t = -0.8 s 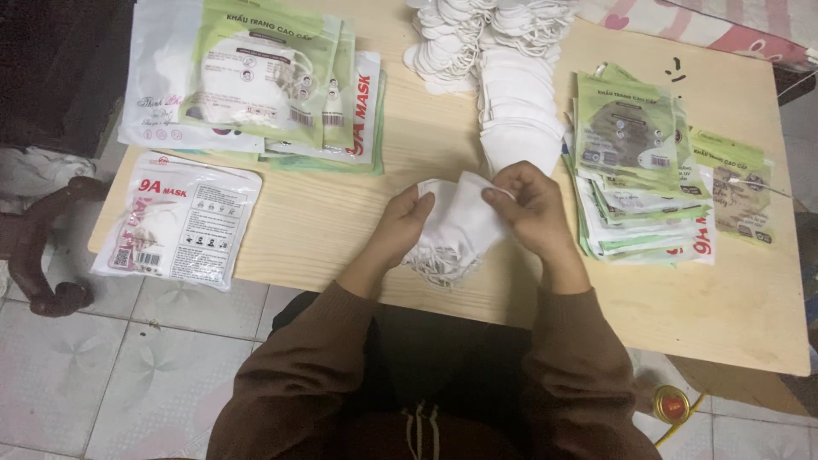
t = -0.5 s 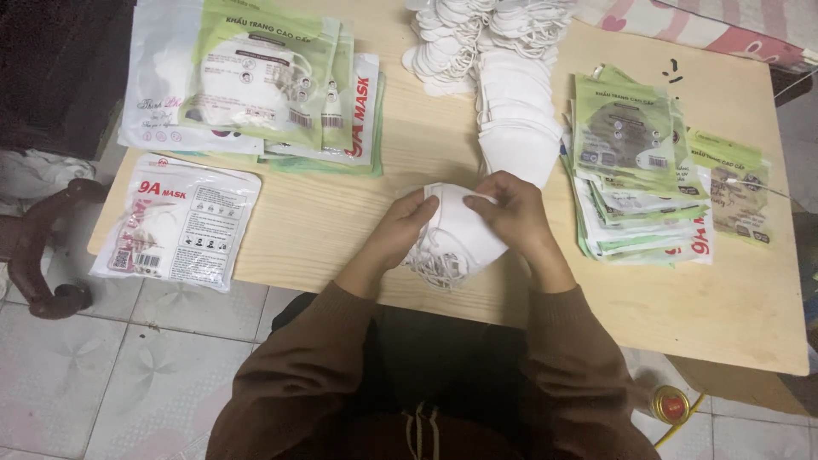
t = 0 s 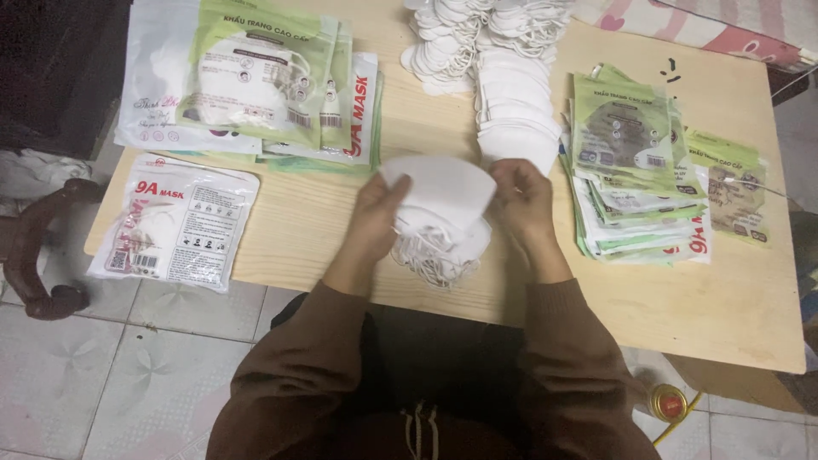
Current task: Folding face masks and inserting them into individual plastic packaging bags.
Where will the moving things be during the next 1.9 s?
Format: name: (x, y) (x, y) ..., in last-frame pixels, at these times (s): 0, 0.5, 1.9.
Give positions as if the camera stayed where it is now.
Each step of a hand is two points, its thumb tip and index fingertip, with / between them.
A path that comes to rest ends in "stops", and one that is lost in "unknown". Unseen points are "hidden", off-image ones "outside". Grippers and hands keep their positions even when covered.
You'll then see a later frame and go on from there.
bunch of white face masks: (437, 198) (404, 172) (430, 212)
stack of white face masks: (445, 249) (439, 242) (527, 144)
left hand: (409, 180)/(410, 166) (374, 159)/(376, 148) (423, 192)/(432, 180)
right hand: (498, 168)/(497, 160) (427, 251)/(442, 185) (502, 186)/(503, 183)

